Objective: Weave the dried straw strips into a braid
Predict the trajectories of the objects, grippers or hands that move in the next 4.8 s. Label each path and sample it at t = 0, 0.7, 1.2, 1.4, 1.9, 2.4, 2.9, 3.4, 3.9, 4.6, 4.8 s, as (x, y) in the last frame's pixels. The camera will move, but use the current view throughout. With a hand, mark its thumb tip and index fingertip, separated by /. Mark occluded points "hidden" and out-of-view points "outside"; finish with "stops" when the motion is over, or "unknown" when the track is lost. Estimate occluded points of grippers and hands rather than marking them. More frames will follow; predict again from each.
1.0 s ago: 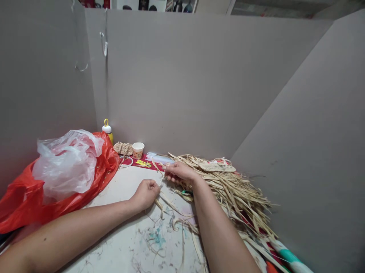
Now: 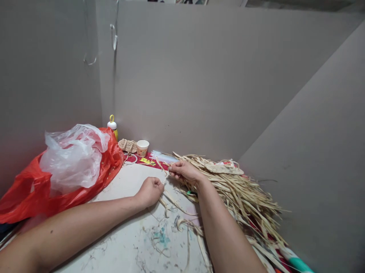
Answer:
left hand: (164, 187)/(161, 191) (163, 186)/(161, 189) (163, 182)/(160, 185) (162, 183)/(160, 184) (162, 182)/(161, 183) (161, 182)/(161, 183) (162, 183)/(161, 184) stops
right hand: (167, 168)/(172, 174) (166, 168)/(169, 172) (163, 169)/(163, 173) (162, 169)/(162, 170) (165, 168)/(164, 172) (166, 168)/(164, 171) (166, 170)/(165, 173) (165, 169)/(165, 172) (164, 171)/(164, 172) (171, 152)/(171, 159) (177, 133)/(180, 139)

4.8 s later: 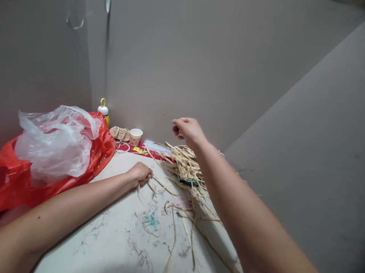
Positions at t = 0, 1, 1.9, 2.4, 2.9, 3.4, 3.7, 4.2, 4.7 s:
loose straw scraps: (173, 212) (173, 212) (175, 261) hidden hidden hidden hidden hidden hidden
right hand: (173, 123)/(176, 129) (179, 182)/(182, 184) (167, 236)/(156, 212) (181, 230)/(170, 208) (200, 182)/(197, 186) (151, 166)/(152, 174) (150, 170)/(155, 176) (152, 173)/(157, 175) (153, 173)/(158, 173)

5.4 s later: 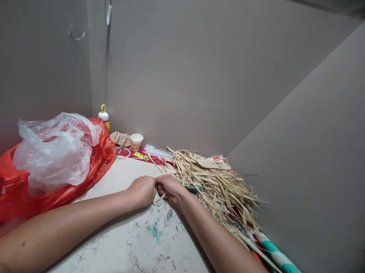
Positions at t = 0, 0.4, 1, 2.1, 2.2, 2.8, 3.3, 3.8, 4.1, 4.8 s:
left hand: (153, 187)/(154, 191) (155, 168)/(148, 178) (157, 185)/(157, 186) (155, 180)/(155, 186) (157, 179)/(155, 186) (157, 182)/(154, 186) (159, 181)/(155, 185) (159, 184)/(154, 183) (159, 184)/(154, 182) (160, 185)/(154, 185)
right hand: (154, 181)/(162, 183) (157, 185)/(158, 187) (155, 184)/(160, 186) (155, 182)/(160, 189) (155, 183)/(160, 189) (163, 183)/(164, 190) (156, 198)/(155, 205) (163, 179)/(165, 186) (154, 187)/(154, 183) (157, 182)/(159, 186)

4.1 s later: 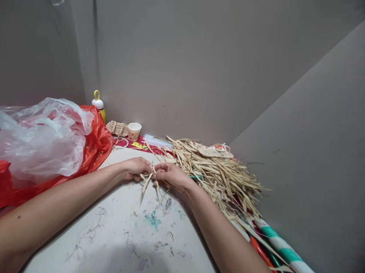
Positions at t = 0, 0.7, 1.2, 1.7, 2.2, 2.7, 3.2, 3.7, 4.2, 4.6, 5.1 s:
left hand: (157, 174)/(151, 172) (158, 174)/(151, 175) (152, 172)/(149, 175) (151, 173)/(150, 178) (153, 182)/(164, 164) (156, 189)/(173, 172) (164, 180)/(165, 159) (154, 176)/(154, 175) (152, 168)/(151, 173) (154, 173)/(151, 178) (153, 173)/(151, 177)
right hand: (151, 177)/(152, 173) (155, 172)/(157, 176) (152, 170)/(157, 176) (154, 172)/(156, 176) (155, 171)/(163, 174) (155, 172)/(162, 177) (154, 174)/(163, 176) (153, 174)/(161, 176) (153, 174)/(160, 177) (153, 176)/(158, 180) (158, 177)/(161, 183)

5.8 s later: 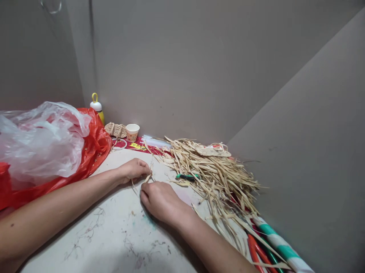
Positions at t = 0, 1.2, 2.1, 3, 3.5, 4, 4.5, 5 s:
left hand: (155, 173)/(149, 175) (151, 174)/(149, 178) (151, 201)/(147, 206) (151, 173)/(153, 179) (152, 176)/(147, 179) stops
right hand: (144, 193)/(145, 200) (152, 173)/(157, 178) (153, 174)/(156, 178) (151, 176)/(153, 180) (149, 178)/(154, 183) (165, 174)/(170, 181) (194, 166)/(194, 165) (211, 148)/(214, 155)

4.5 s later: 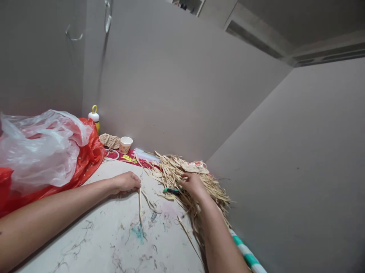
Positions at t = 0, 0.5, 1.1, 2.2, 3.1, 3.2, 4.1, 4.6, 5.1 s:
long dried straw strip: hidden (200, 180) hidden (160, 204) (168, 220) (170, 221) (158, 227) (156, 232) (158, 234)
right hand: (181, 180)/(181, 179) (195, 166)/(198, 172) (196, 177)/(190, 170) (152, 180)/(154, 182) (148, 189)/(154, 196) (149, 191)/(154, 198) (144, 188)/(147, 184) (142, 192)/(141, 198) (146, 194)/(145, 201)

